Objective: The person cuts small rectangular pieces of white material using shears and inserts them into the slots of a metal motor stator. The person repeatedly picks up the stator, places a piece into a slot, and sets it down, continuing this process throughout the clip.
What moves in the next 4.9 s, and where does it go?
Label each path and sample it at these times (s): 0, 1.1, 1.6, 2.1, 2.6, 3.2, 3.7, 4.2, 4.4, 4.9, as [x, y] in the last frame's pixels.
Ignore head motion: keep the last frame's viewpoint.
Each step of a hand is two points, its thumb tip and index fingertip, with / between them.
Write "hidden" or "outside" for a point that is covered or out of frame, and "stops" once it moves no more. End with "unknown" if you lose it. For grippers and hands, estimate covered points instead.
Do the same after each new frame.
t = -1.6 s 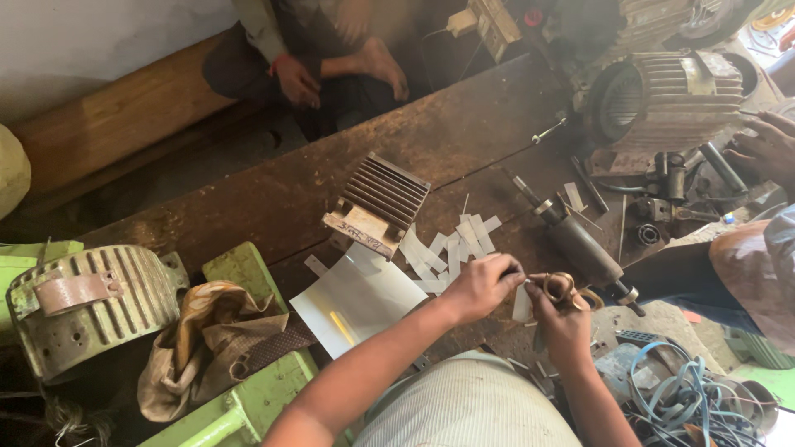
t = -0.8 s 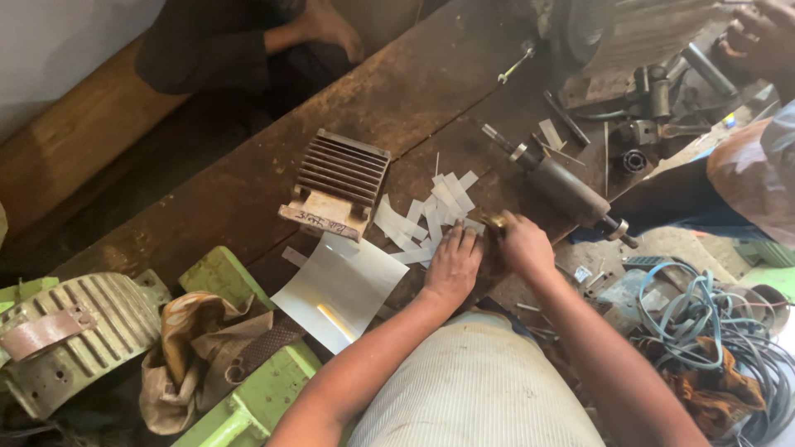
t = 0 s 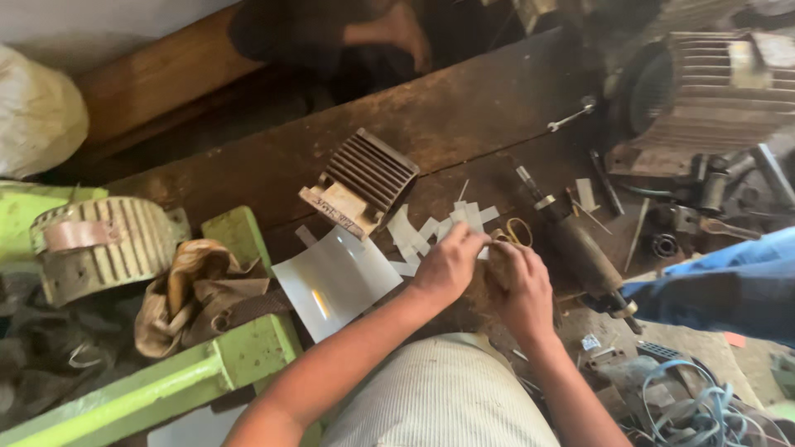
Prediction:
brass-handled shears: [517, 246] [530, 262] stops
small white insulation strip: [484, 250] [401, 209] hidden hidden hidden hidden hidden hidden hidden hidden
small white insulation strip: hidden [433, 290] [433, 290] [433, 290] [433, 286] [434, 282] [436, 312] [463, 318] [466, 319] [473, 318]
left hand: [475, 254]/[484, 241] [357, 274]/[358, 268] [325, 266]/[327, 262] [299, 165]/[302, 166] [334, 185]/[344, 179] [281, 185]/[289, 181] [441, 319]/[438, 304] [462, 309]/[463, 296] [468, 310]/[470, 301] [475, 299]/[476, 287]
right hand: [489, 270]/[500, 244] [394, 210]/[397, 203] [392, 211]/[400, 204] [394, 220]/[399, 203] [393, 226]/[394, 216] [448, 322]/[437, 299] [460, 333]/[449, 315] [481, 316]/[478, 301] [482, 322]/[483, 308] [492, 303]/[491, 292]

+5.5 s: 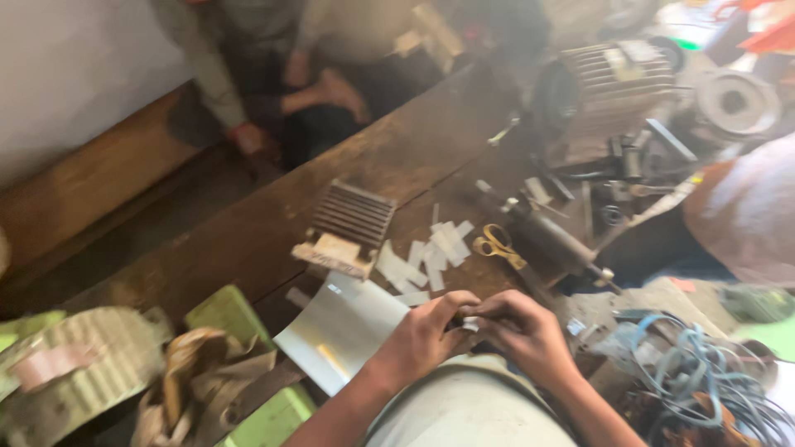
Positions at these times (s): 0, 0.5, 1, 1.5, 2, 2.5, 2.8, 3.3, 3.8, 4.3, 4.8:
brass-handled shears: [513, 258] [513, 258] [513, 258] [513, 258] [513, 258] [514, 259] [501, 292] [504, 289] [524, 302] [532, 293] [501, 282]
small white insulation strip: [470, 324] [461, 305] [470, 331] [472, 331] [487, 332] [472, 291] [466, 275] [464, 274] [502, 293] [494, 270] [463, 272]
left hand: [470, 336]/[470, 302] [458, 307]/[441, 287] [471, 319]/[477, 308] [473, 312]/[472, 304] [495, 319]/[491, 310] [483, 289]/[481, 290] [474, 311]/[479, 293] [478, 305]/[480, 289] [500, 323]/[506, 316] [498, 274]/[487, 268] [473, 309]/[477, 288]
right hand: [481, 326]/[480, 316] [485, 315]/[485, 300] [484, 333]/[484, 317] [488, 316]/[493, 305] [500, 328]/[501, 321] [509, 264]/[516, 245] [503, 294]/[501, 280] [505, 284]/[501, 273] [505, 288]/[498, 287] [508, 283]/[519, 276] [498, 287]/[501, 275]

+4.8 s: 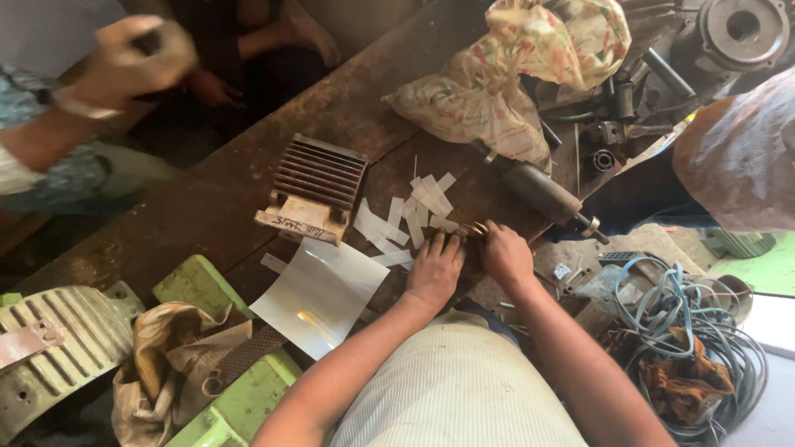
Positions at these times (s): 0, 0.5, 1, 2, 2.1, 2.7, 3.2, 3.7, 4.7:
brass-handled shears: [484, 233] [486, 214] stops
left hand: [457, 262]/[460, 240] [464, 251]/[467, 243] [425, 219]/[420, 208] [322, 293]/[311, 284] [321, 290]/[310, 281] [258, 256]/[244, 254] [246, 206]/[277, 219] [254, 205]/[281, 203] [444, 277]/[439, 262]
right hand: [482, 238]/[485, 226] [479, 214]/[486, 205] [436, 245]/[437, 212] [343, 218]/[343, 210] [340, 215]/[340, 208] [349, 226]/[353, 215] [345, 227]/[347, 213] [355, 227]/[362, 213] [461, 268]/[454, 254]

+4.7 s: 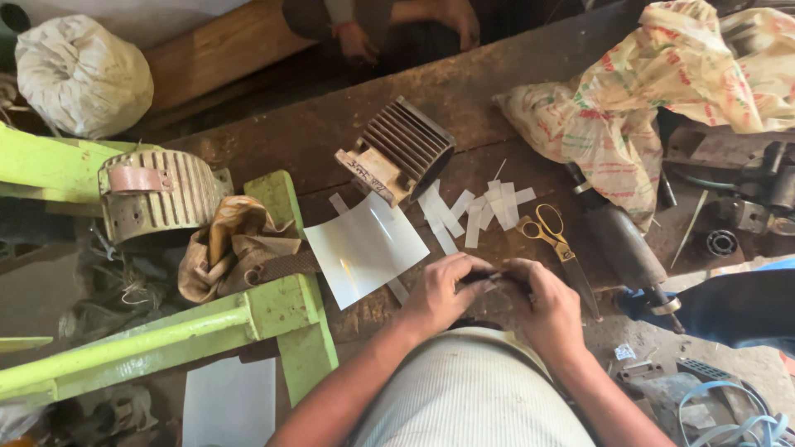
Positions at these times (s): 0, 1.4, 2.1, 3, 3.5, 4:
small white insulation strip: [494, 277] [489, 296] [490, 293] [479, 305] [503, 313] hidden
left hand: [488, 285]/[489, 270] [486, 297]/[488, 281] [489, 288]/[496, 278] [488, 289]/[497, 283] [505, 293]/[506, 288] [534, 245]/[535, 243]
right hand: [510, 287]/[509, 270] [508, 302]/[513, 293] [507, 308]/[512, 291] [499, 310]/[508, 300] [522, 308]/[528, 300] [558, 261]/[584, 230]

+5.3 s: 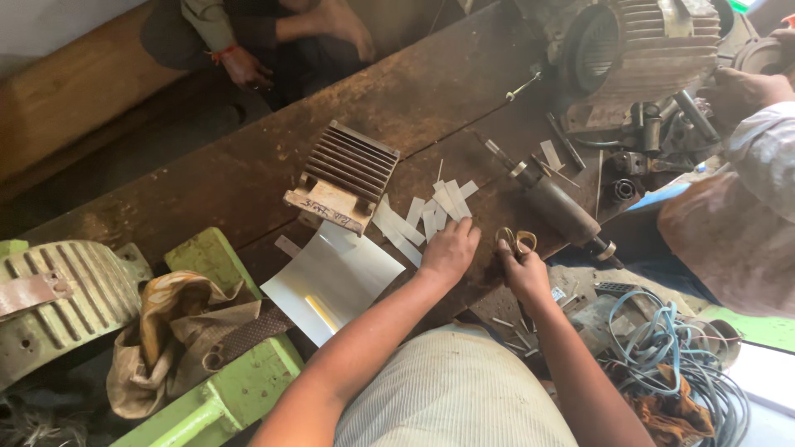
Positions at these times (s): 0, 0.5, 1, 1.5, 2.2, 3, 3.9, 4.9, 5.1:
brass-handled shears: [518, 258] [539, 281] [541, 280] [527, 258] [489, 251] [498, 223] [501, 229] stops
small white insulation strip: hidden [490, 248] [493, 264] [475, 252] [457, 240] hidden hidden [367, 224] hidden
left hand: [469, 241]/[471, 236] [497, 281]/[488, 268] [490, 252]/[491, 248] [487, 235]/[484, 236] [460, 273]/[465, 257] [467, 241]/[471, 233] [344, 283]/[340, 278] [266, 239]/[260, 237] [239, 187]/[244, 193]
right hand: [501, 245]/[501, 258] [502, 263]/[497, 256] [503, 261]/[503, 256] [511, 240]/[518, 242] [497, 250]/[494, 237] [494, 231]/[502, 206] [358, 210]/[359, 210] [361, 229]/[367, 215] [357, 219]/[364, 211]

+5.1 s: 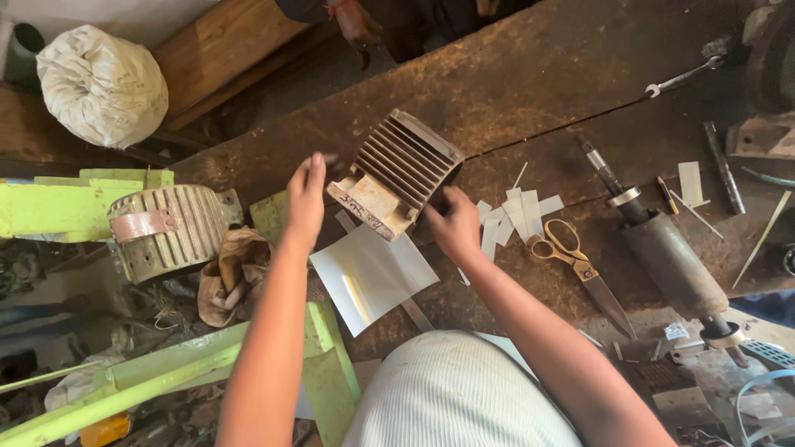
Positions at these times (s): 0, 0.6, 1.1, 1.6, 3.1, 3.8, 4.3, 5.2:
small white insulation strip: [463, 274] [463, 274] [463, 274] [481, 299] [510, 399] [486, 344] [457, 364] [500, 374]
left hand: [317, 157]/[328, 159] [349, 150]/[372, 163] [352, 153]/[379, 164] [326, 212]/[331, 210] [530, 333]/[529, 320] [500, 330]/[504, 291] [501, 328]/[508, 317] [529, 339]/[530, 329]
right hand: [429, 205]/[439, 197] [430, 206]/[440, 198] [433, 206]/[441, 193] [519, 333]/[498, 308] [550, 334]/[555, 321] [535, 330]/[541, 312] [504, 349]/[515, 331] [544, 348]/[548, 337]

